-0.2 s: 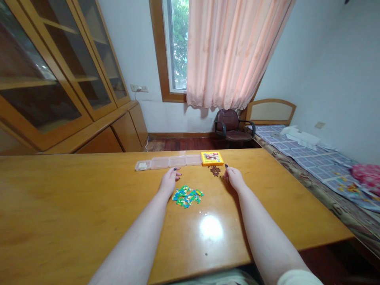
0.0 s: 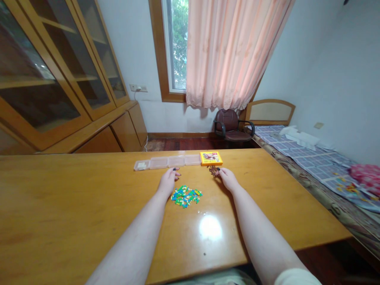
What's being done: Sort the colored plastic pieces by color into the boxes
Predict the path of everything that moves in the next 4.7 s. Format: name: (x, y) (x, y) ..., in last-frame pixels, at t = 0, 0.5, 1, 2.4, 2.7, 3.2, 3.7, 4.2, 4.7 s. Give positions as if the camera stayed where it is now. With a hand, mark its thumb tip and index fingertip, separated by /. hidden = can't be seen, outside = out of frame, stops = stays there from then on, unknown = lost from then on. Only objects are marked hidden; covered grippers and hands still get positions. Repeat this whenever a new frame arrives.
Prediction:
left hand: (175, 170)/(178, 169) (175, 171)/(178, 169) (177, 180)/(173, 173) (170, 187)/(179, 185) (171, 191)/(180, 188) (173, 186)/(180, 179) (172, 183)/(177, 182) (173, 188)/(180, 189) (173, 187)/(177, 190)
right hand: (219, 170)/(218, 176) (216, 171)/(213, 174) (205, 182)/(202, 178) (193, 174)/(190, 182) (188, 178)/(187, 183) (189, 177)/(187, 183) (185, 183)/(181, 180) (186, 181)/(182, 179) (187, 180)/(184, 183)

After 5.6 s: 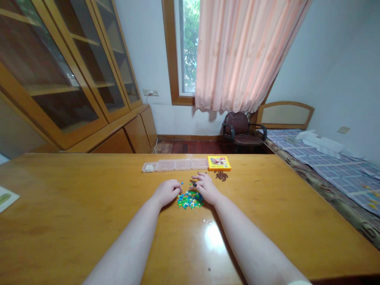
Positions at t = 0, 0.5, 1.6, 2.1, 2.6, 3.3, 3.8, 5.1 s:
right hand: (194, 184)/(190, 188) (193, 183)/(190, 182) (192, 186)/(188, 184) (192, 185)/(190, 187) (193, 185)/(190, 190) (190, 192)/(186, 195) (190, 191)/(186, 191) (195, 183)/(191, 186)

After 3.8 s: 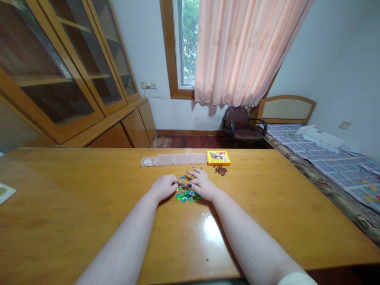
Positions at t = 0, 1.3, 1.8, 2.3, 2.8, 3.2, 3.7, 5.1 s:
pile of mixed green, blue and white plastic pieces: (189, 195) (190, 194) (192, 193) (195, 193) (196, 194) (193, 193) stops
left hand: (176, 185)/(182, 186) (175, 186)/(179, 191) (179, 190)/(189, 186) (188, 192)/(198, 182) (190, 194)/(199, 188) (186, 185)/(192, 179) (177, 177)/(179, 177) (180, 183)/(188, 177)
right hand: (188, 186)/(185, 186) (194, 178)/(189, 181) (203, 169)/(200, 179) (200, 170)/(203, 184) (201, 170)/(203, 184) (202, 170)/(201, 178) (199, 173)/(197, 179) (195, 175)/(193, 181)

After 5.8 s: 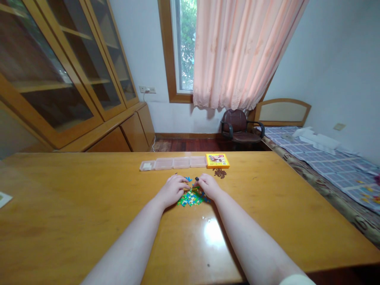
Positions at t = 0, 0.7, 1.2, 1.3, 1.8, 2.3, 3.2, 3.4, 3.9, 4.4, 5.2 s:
left hand: (184, 189)/(191, 190) (183, 191)/(193, 191) (179, 191)/(188, 194) (179, 190)/(187, 193) (178, 191)/(186, 194) (177, 189)/(185, 192) (178, 193)/(186, 198) (177, 191)/(186, 195) (175, 191)/(182, 196) (174, 188)/(180, 191) (174, 188)/(182, 190)
right hand: (197, 179)/(194, 187) (197, 179)/(193, 186) (194, 180)/(196, 187) (192, 184)/(195, 190) (190, 188)/(193, 192) (189, 188)/(191, 193) (190, 190)/(193, 194) (190, 191)/(195, 196) (187, 193)/(189, 196) (186, 194)/(184, 193) (193, 182)/(194, 187)

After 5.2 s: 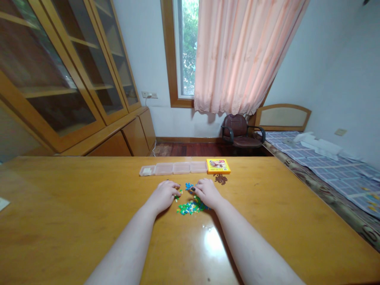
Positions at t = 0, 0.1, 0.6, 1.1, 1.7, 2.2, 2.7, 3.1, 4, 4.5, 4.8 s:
left hand: (174, 194)/(182, 196) (173, 193)/(182, 195) (174, 195)/(183, 197) (180, 201)/(189, 205) (180, 196)/(190, 194) (182, 196)/(191, 193) (192, 207)/(201, 196) (191, 216)/(194, 196) (191, 204)/(182, 190) (188, 203)/(192, 206) (185, 201)/(191, 203)
right hand: (193, 189)/(194, 194) (195, 187)/(196, 193) (193, 188)/(195, 194) (205, 188)/(204, 190) (204, 190)/(205, 196) (201, 194)/(199, 190) (206, 191)/(206, 195) (205, 198)/(210, 204) (198, 196)/(197, 190) (204, 200)/(196, 201) (202, 202)/(198, 203)

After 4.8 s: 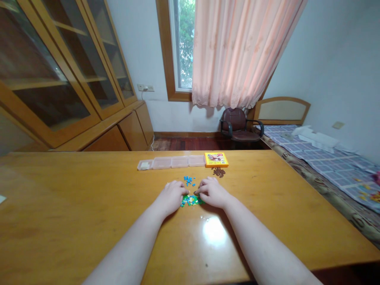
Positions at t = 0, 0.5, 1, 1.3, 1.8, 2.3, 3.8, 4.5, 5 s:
pile of mixed green, blue and white plastic pieces: (191, 200) (189, 201) (187, 201) (187, 201) stops
left hand: (184, 194)/(189, 195) (184, 194)/(187, 195) (180, 195)/(187, 197) (175, 196)/(184, 198) (174, 199)/(182, 199) (174, 201)/(182, 198) (177, 204)/(185, 205) (174, 197)/(182, 193) (177, 200)/(186, 193)
right hand: (200, 194)/(196, 196) (197, 197)/(193, 195) (195, 197)/(192, 192) (195, 200)/(191, 198) (193, 204)/(190, 201) (190, 203)/(187, 196) (188, 206)/(184, 197) (191, 202)/(188, 198) (190, 208)/(187, 200)

